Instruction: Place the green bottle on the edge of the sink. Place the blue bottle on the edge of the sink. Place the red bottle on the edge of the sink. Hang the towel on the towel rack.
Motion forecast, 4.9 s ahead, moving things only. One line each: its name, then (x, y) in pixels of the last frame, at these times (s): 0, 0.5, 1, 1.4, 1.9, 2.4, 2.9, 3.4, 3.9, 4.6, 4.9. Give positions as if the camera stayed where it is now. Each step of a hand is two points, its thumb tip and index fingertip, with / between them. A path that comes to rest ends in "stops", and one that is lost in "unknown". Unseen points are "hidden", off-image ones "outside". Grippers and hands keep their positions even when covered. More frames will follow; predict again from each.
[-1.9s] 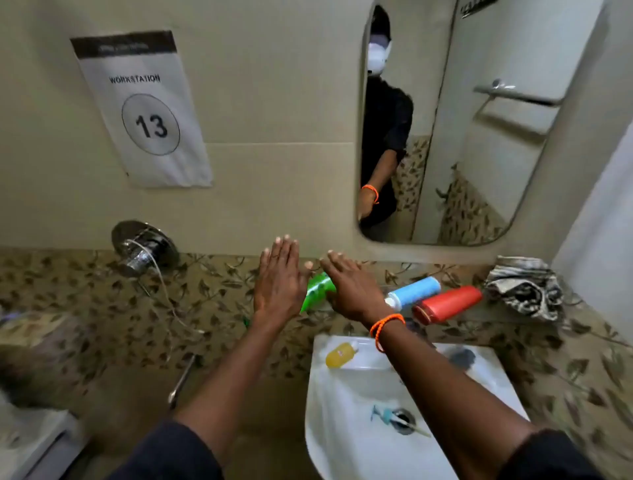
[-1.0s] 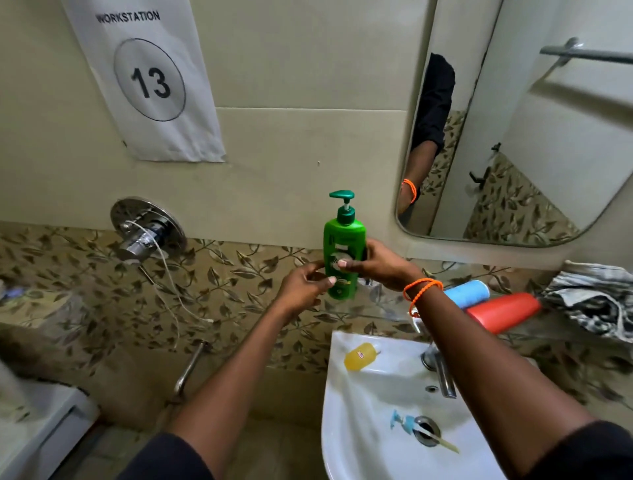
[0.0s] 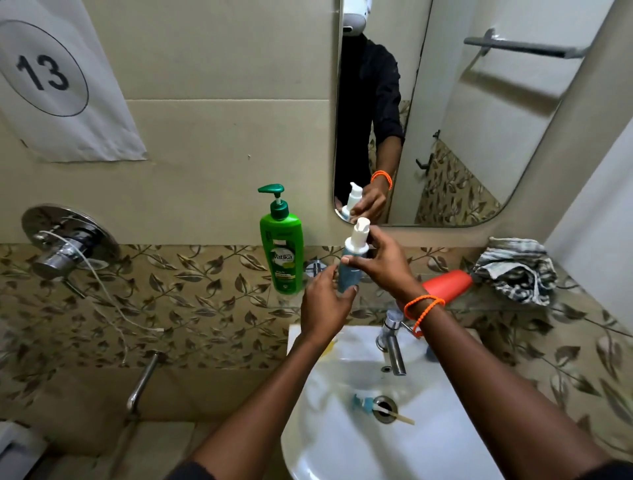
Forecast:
red shampoo bottle: (443, 289) (443, 289) (430, 295) (416, 257) (413, 256) (424, 260) stops
checked hand towel: (516, 270) (516, 270) (516, 270) (516, 270) (516, 270) (512, 264) (518, 280) (619, 349) outside outside outside
left hand: (357, 286)/(341, 263) (345, 285)/(329, 261) (377, 308)/(376, 299) (406, 288)/(396, 263) (398, 282)/(389, 267) (400, 292)/(396, 284) (521, 255)/(494, 221) (585, 180)/(576, 209) outside outside unknown
right hand: (343, 263)/(352, 235) (332, 271)/(346, 232) (428, 307)/(406, 284) (415, 263)/(414, 241) (409, 268)/(406, 244) (488, 266)/(491, 240) (542, 222)/(521, 234) outside outside unknown

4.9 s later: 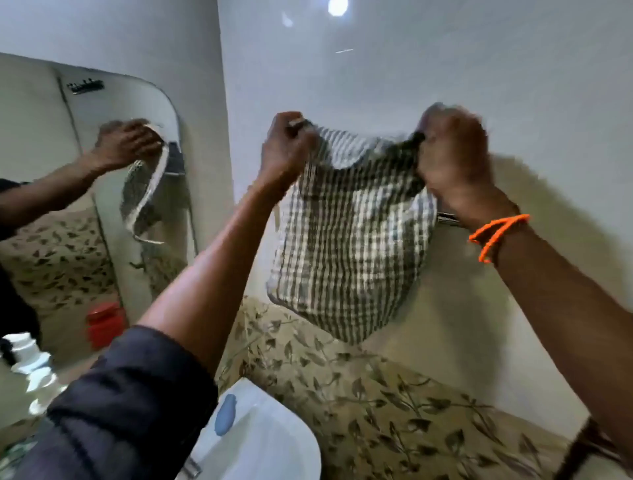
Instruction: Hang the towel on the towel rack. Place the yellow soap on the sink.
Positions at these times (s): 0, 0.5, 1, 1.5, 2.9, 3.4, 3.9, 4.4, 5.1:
checked hand towel: (351, 238) (368, 263) (351, 273) (362, 259) (337, 260) (352, 257) (333, 248) stops
left hand: (313, 132)/(307, 124) (293, 201)/(295, 215) (298, 179)/(285, 192) (266, 177)/(265, 190) (300, 181)/(280, 194) (271, 172)/(265, 199) (199, 376)/(195, 382) outside outside
right hand: (433, 142)/(426, 134) (424, 186)/(428, 173) (421, 200)/(418, 199) (432, 242)/(418, 201) (398, 206)/(418, 188) (448, 187)/(455, 186) (222, 371)/(228, 371) outside outside

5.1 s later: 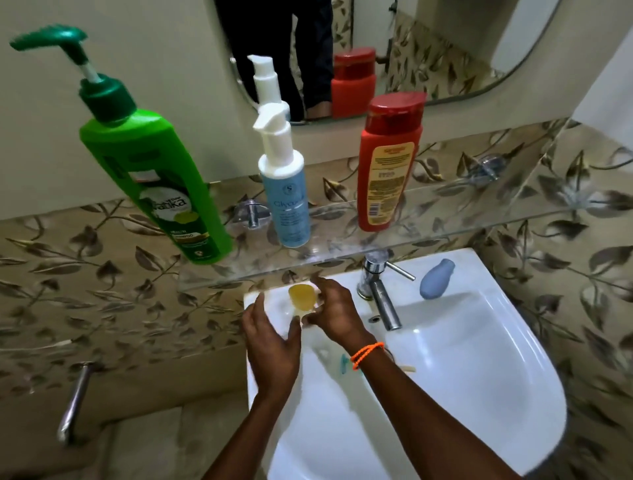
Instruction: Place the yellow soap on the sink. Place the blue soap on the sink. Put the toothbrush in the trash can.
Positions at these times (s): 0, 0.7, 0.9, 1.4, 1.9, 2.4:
small grey-blue soap bottle: (436, 279) (447, 272) (439, 269) stops
turquoise pump head with tube (toothbrush): (351, 363) (351, 363) (351, 363) (377, 363) (372, 373) outside
left hand: (296, 319)/(265, 296) (449, 314)/(446, 286) (457, 324)/(455, 303) (373, 372)/(377, 355) (355, 378)/(364, 366) outside
right hand: (305, 320)/(310, 286) (443, 283)/(441, 268) (436, 286)/(437, 267) (427, 339)/(428, 333) (402, 382)/(389, 371) outside

